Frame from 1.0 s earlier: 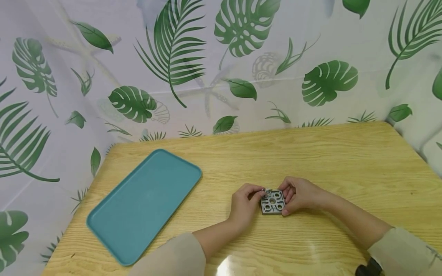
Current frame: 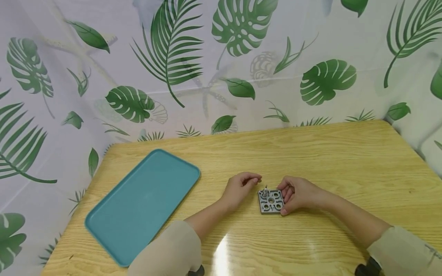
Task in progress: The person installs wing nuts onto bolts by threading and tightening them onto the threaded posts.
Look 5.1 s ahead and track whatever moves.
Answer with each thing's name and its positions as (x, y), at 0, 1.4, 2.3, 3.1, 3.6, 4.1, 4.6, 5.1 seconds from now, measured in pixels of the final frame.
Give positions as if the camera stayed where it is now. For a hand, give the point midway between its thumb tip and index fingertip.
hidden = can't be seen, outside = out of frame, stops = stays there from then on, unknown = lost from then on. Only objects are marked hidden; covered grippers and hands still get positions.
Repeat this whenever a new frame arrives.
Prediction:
left hand: (264, 176) (269, 182) (270, 189) (270, 183) (261, 178) (270, 188) (267, 184) (269, 183)

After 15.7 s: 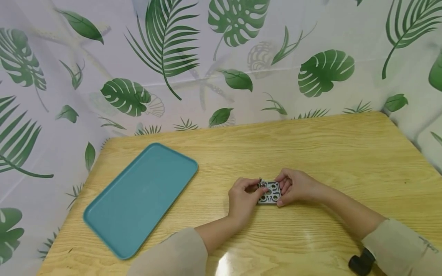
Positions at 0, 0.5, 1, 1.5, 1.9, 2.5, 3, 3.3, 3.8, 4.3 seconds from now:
left hand: (268, 180) (266, 179) (266, 177) (262, 170) (265, 182) (266, 179) (267, 176) (258, 163) (264, 183) (266, 180)

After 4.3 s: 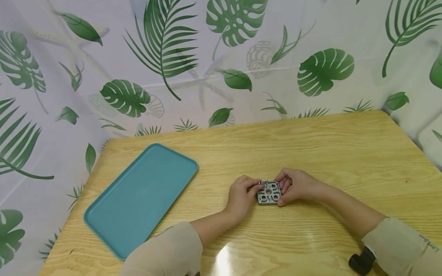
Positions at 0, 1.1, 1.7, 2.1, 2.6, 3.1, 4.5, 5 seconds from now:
left hand: (266, 180) (262, 170) (266, 182) (266, 177) (265, 172) (266, 182) (258, 175) (267, 184)

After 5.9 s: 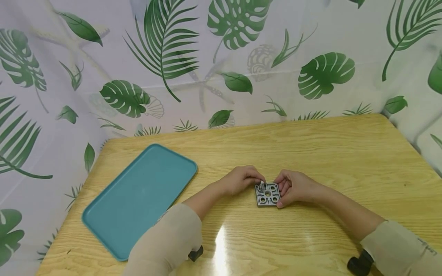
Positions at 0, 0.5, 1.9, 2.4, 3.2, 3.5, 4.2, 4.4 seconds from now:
left hand: (266, 178) (258, 171) (264, 179) (264, 175) (267, 184) (264, 182) (267, 177) (261, 175)

